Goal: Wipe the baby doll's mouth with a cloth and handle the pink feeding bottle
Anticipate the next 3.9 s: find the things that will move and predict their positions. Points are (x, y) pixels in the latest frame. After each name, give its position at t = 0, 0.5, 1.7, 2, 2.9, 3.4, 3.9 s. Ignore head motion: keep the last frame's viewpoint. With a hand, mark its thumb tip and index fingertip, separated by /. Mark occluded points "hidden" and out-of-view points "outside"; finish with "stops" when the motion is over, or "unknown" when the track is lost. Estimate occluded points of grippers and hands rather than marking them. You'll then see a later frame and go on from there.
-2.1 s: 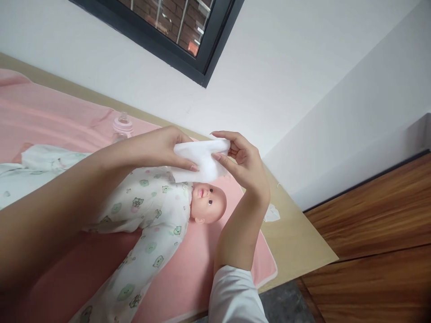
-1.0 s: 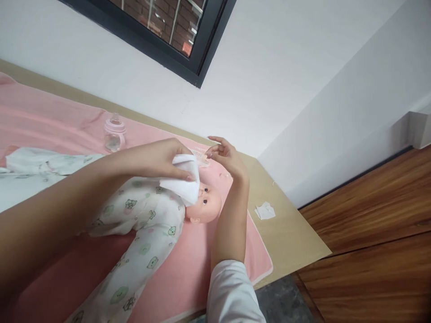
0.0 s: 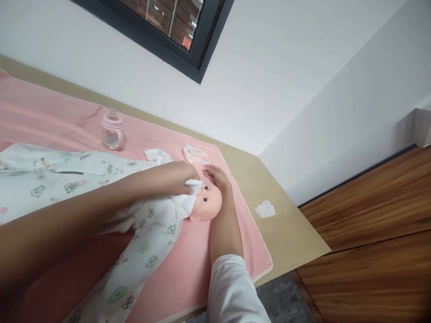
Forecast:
white cloth wipe: (189, 193) (189, 190) (192, 183) (193, 182) (194, 183) (194, 188) hidden
left hand: (190, 189)/(182, 188) (190, 185)/(183, 185) (186, 181)/(184, 186) (183, 180)/(191, 184) (179, 177)/(196, 183) (183, 189)/(192, 193) unknown

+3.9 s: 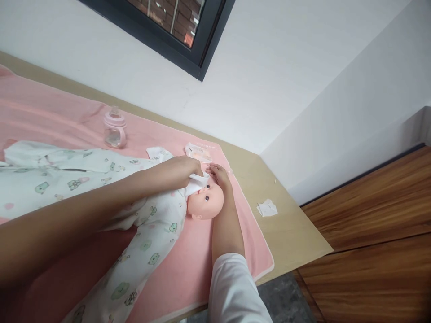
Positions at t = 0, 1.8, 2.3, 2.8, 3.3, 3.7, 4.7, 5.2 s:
white cloth wipe: hidden hidden (190, 185) (193, 179) (194, 178) (194, 177) (193, 188) (195, 185)

